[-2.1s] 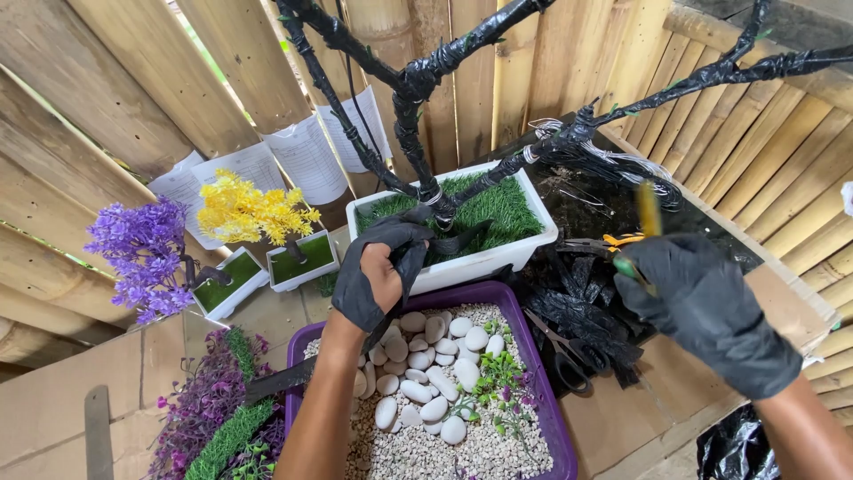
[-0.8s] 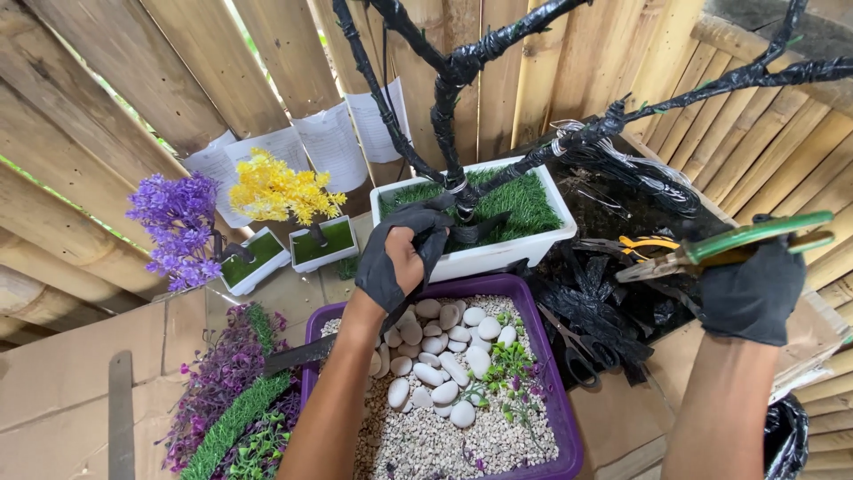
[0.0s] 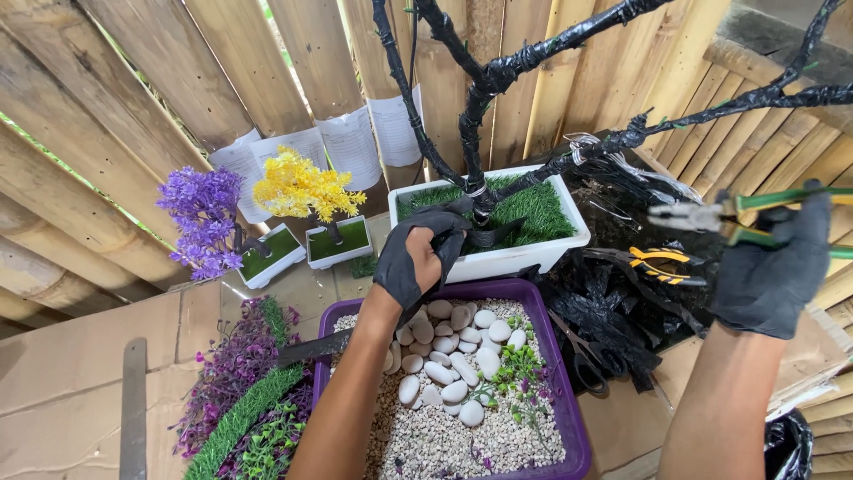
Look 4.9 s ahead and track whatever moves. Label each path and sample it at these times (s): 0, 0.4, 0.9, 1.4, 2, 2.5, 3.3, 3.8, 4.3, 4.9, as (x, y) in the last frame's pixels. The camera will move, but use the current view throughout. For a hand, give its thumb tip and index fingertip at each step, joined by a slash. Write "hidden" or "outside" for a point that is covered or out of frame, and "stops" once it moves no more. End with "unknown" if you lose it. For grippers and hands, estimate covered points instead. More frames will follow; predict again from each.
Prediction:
green and yellow handled pliers: (737, 219) (679, 214) (561, 202) (559, 191) (554, 191) (561, 184) (566, 183) (551, 192) stops
left hand: (460, 238)/(468, 224) (462, 238)/(469, 225) (465, 232)/(458, 208) (458, 237)/(465, 225) (456, 235)/(464, 226) (455, 240)/(460, 233) (469, 217)/(438, 226) (437, 223)/(435, 203) (432, 223)/(433, 205) (428, 218)/(422, 230)
right hand: (809, 201)/(789, 219) (769, 204)/(754, 187) (610, 185)/(608, 148) (613, 175)/(590, 168) (603, 175)/(575, 134) (617, 162)/(601, 126) (638, 142)/(610, 123) (593, 148)/(585, 118) (586, 138)/(568, 131) (591, 162)/(577, 126)

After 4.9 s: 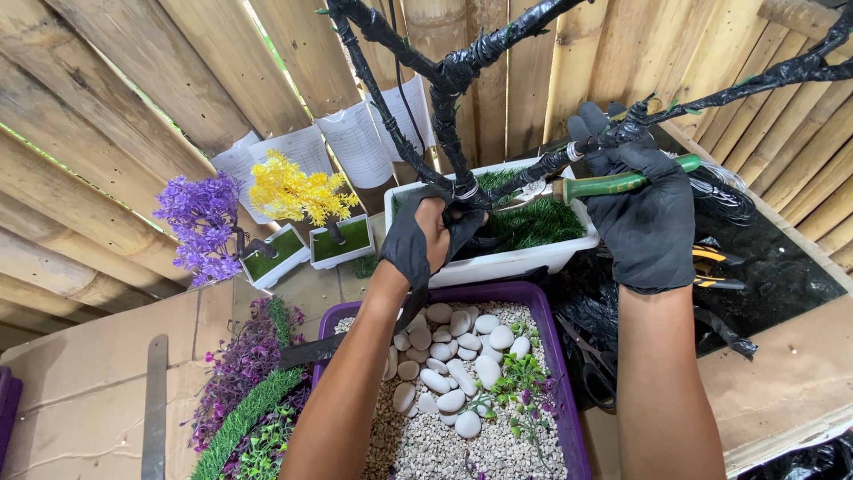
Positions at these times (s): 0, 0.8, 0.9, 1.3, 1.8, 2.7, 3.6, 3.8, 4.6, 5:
green and yellow handled pliers: (568, 185) (570, 187) (572, 187) (573, 189) (570, 192) (558, 190) (589, 207) (645, 250) (586, 341) (581, 346)
long black plastic strip: (412, 307) (412, 308) (413, 308) (414, 309) (412, 313) (404, 312) (405, 317) (408, 322) (420, 329) (417, 338)
left hand: (439, 217)/(433, 230) (467, 219)/(447, 229) (440, 221)/(433, 231) (440, 222)/(433, 230) (449, 220)/(448, 205) (437, 223)/(420, 237) (460, 227)/(429, 242) (462, 230)/(440, 241) (473, 234)/(452, 248) (479, 244)/(469, 213)
right hand: (621, 154)/(605, 110) (622, 153)/(620, 107) (625, 153)/(613, 111) (631, 153)/(624, 111) (622, 146)/(626, 110) (608, 160)/(610, 107) (648, 176)/(656, 145) (730, 236)/(749, 199) (662, 340)/(656, 278) (632, 333)/(629, 282)

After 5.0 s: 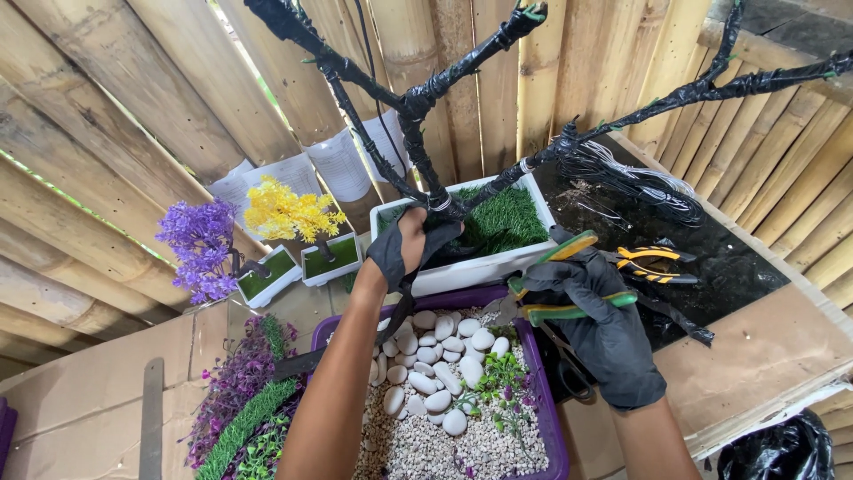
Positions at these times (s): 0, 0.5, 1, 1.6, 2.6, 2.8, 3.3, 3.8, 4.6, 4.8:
green and yellow handled pliers: (530, 299) (544, 294) (542, 292) (554, 295) (434, 307) (476, 312) (456, 294) (439, 277) (419, 279) (421, 279)
long black plastic strip: (399, 313) (405, 308) (396, 312) (403, 311) (334, 358) (348, 351) (393, 315) (377, 324) (367, 340) (366, 339)
left hand: (448, 227)/(441, 205) (455, 227)/(454, 208) (438, 228)/(417, 213) (444, 223)/(433, 216) (423, 300)/(432, 313) (456, 302)/(472, 304) (431, 208)/(433, 200) (437, 205)/(425, 218) (437, 211)/(441, 203) (432, 211)/(440, 202)
right hand: (568, 283)/(566, 244) (571, 272)/(562, 243) (581, 267)/(573, 235) (584, 317)/(582, 299) (453, 438)/(454, 352) (481, 347)/(473, 322) (456, 308)/(452, 330) (445, 273)/(407, 274) (445, 277)/(436, 309) (446, 279)/(436, 308)

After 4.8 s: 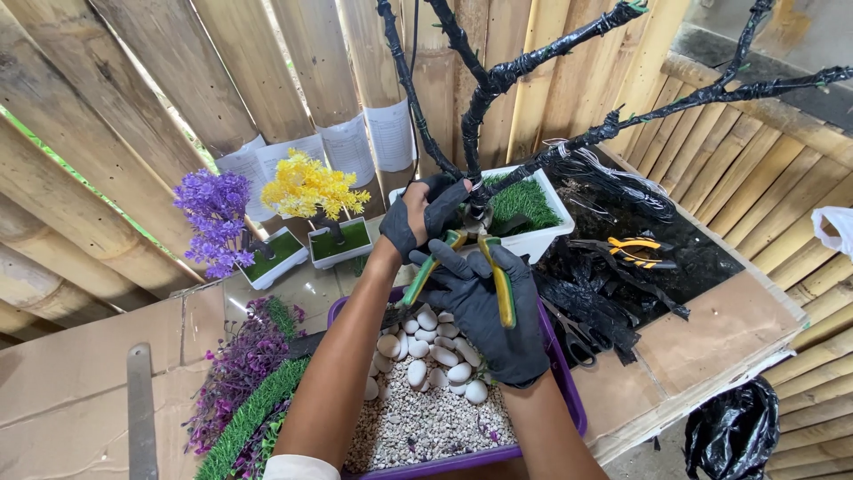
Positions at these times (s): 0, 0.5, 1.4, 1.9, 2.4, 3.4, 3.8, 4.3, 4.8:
green and yellow handled pliers: (469, 248) (468, 245) (469, 239) (470, 239) (491, 274) (616, 325) (547, 259) (552, 245) (564, 251)
long black plastic strip: (392, 316) (394, 315) (409, 306) (413, 303) (439, 282) (461, 287) stops
left hand: (464, 188)/(465, 183) (468, 185)/(468, 183) (468, 188)/(467, 178) (470, 191)/(467, 176) (488, 201)/(471, 188) (493, 211)/(489, 206) (490, 212)/(481, 190) (497, 219)/(496, 196) (499, 223)/(499, 200)
right hand: (493, 248)/(486, 276) (487, 245)/(485, 271) (494, 242)/(477, 259) (491, 242)/(480, 259) (508, 279)/(483, 304) (608, 352)/(621, 351) (526, 307)/(548, 266) (533, 281)/(561, 242) (552, 279)/(568, 260)

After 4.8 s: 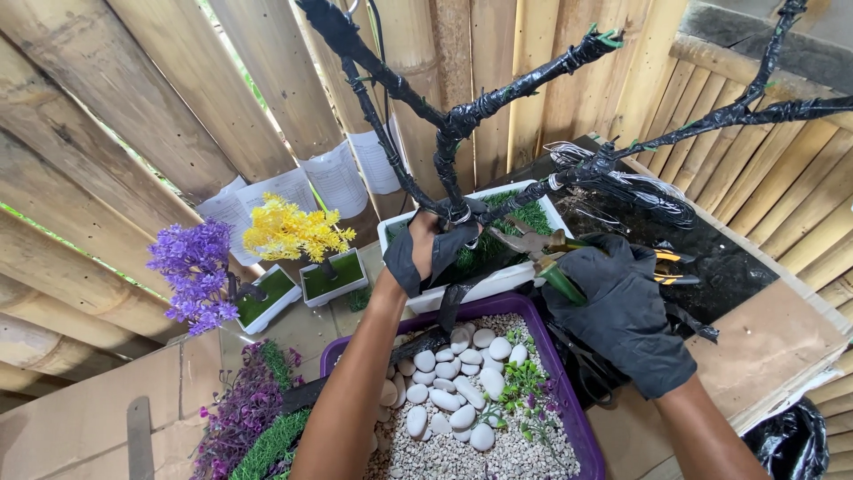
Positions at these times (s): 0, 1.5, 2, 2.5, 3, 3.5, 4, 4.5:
green and yellow handled pliers: (552, 259) (523, 180) (512, 181) (503, 186) (499, 190) (504, 190) (505, 193) (508, 197)
left hand: (479, 234)/(478, 208) (467, 229)/(471, 216) (470, 239)/(467, 206) (468, 235)/(464, 206) (470, 237)/(465, 204) (467, 242)/(464, 207) (467, 241)/(464, 202) (467, 244)/(460, 211)
right hand: (540, 290)/(557, 268) (541, 208)/(539, 197) (521, 204)/(512, 170) (505, 220)/(484, 160) (497, 221)/(484, 161) (493, 215)/(486, 165) (493, 221)/(491, 170) (499, 201)/(507, 179)

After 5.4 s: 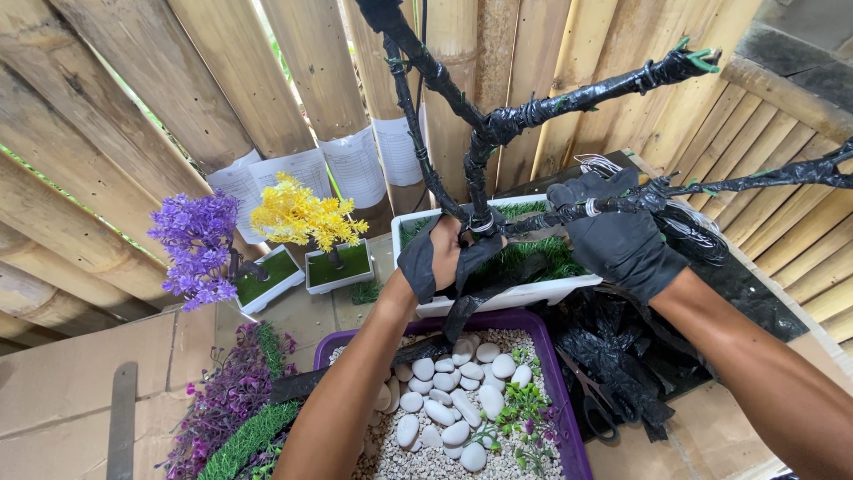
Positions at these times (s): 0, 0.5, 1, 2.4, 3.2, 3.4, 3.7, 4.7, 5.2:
green and yellow handled pliers: (553, 213) (565, 211) (628, 237) (702, 271) (660, 330) (664, 340) (735, 343) (772, 357) (767, 341)
left hand: (493, 256)/(499, 223) (502, 234)/(500, 204) (499, 229)/(507, 220) (476, 219)/(481, 213) (442, 209)/(454, 193) (493, 212)/(490, 182) (503, 213)/(498, 190) (516, 222)/(510, 213) (514, 214)/(514, 212)
right hand: (553, 214)/(562, 186) (557, 200)/(567, 165) (650, 245)/(638, 209) (701, 283)/(702, 268) (630, 345)/(631, 305) (638, 350)/(639, 302) (694, 344)/(698, 319) (800, 352)/(790, 337) (751, 339)/(759, 310)

